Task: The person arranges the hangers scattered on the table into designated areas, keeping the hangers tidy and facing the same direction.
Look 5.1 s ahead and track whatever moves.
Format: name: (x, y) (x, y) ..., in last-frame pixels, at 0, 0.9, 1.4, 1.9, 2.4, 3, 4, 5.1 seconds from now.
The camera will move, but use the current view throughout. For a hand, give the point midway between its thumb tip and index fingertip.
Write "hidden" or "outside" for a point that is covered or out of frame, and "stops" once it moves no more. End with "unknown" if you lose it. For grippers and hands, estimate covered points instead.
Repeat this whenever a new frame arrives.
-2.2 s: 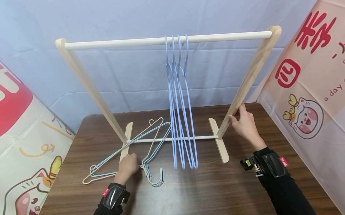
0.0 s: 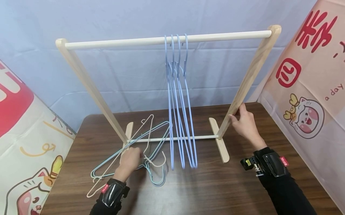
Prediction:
cream wire hanger: (132, 152) (128, 152) (127, 156) (126, 158) (127, 158) (129, 159) (130, 153) (134, 142)
left hand: (144, 159) (142, 149) (139, 146) (137, 146) (135, 145) (134, 144) (132, 138) (137, 126)

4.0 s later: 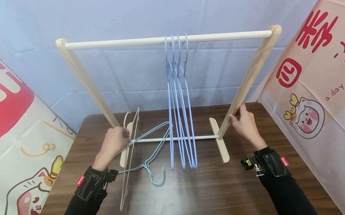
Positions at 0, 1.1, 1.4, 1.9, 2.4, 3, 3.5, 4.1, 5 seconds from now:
cream wire hanger: (130, 153) (134, 143) (138, 138) (140, 133) (143, 128) (146, 122) (149, 116) (152, 111) (157, 110)
left hand: (133, 138) (137, 126) (142, 123) (145, 117) (148, 112) (152, 104) (155, 98) (158, 92) (162, 86)

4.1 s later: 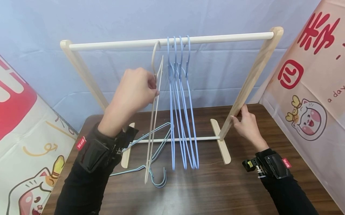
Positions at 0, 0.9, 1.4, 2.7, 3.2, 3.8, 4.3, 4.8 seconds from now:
cream wire hanger: (154, 112) (159, 111) (161, 107) (167, 113) stops
left hand: (160, 92) (164, 87) (166, 84) (171, 87) (172, 88) (171, 87) (167, 88) (160, 91)

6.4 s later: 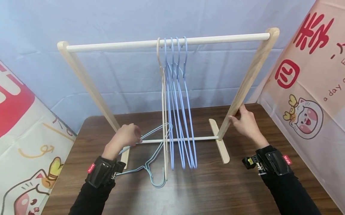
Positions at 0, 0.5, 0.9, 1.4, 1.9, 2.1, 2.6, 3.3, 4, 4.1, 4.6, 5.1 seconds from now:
mint green wire hanger: (139, 154) (139, 154) (139, 154) (139, 154) (139, 154) (139, 154) (137, 152) (134, 151) (129, 146) (128, 146) (125, 149) (124, 151)
left hand: (145, 138) (146, 156) (145, 162) (142, 167) (142, 167) (142, 166) (140, 165) (137, 159) (132, 149) (132, 148) (128, 143) (126, 144)

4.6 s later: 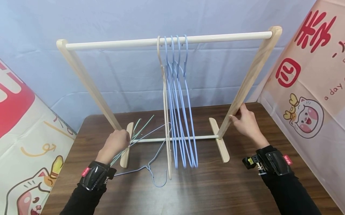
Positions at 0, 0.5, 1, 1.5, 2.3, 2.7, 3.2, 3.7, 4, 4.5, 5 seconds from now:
mint green wire hanger: (125, 148) (124, 151) (125, 152) (126, 152) (127, 149) (127, 146) (128, 141) (130, 134) (131, 130) (134, 119) (137, 112)
left hand: (128, 142) (126, 143) (126, 143) (128, 144) (128, 141) (127, 139) (127, 134) (128, 130) (129, 124) (131, 115) (134, 107)

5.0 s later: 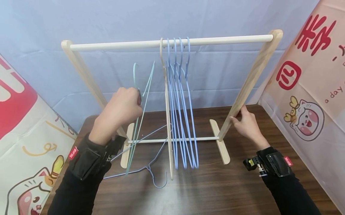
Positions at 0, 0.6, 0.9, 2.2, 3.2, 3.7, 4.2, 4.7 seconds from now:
mint green wire hanger: (139, 112) (144, 107) (148, 102) (158, 107) stops
left hand: (136, 108) (141, 98) (144, 93) (160, 92) (159, 91) (155, 94) (151, 109) (148, 127)

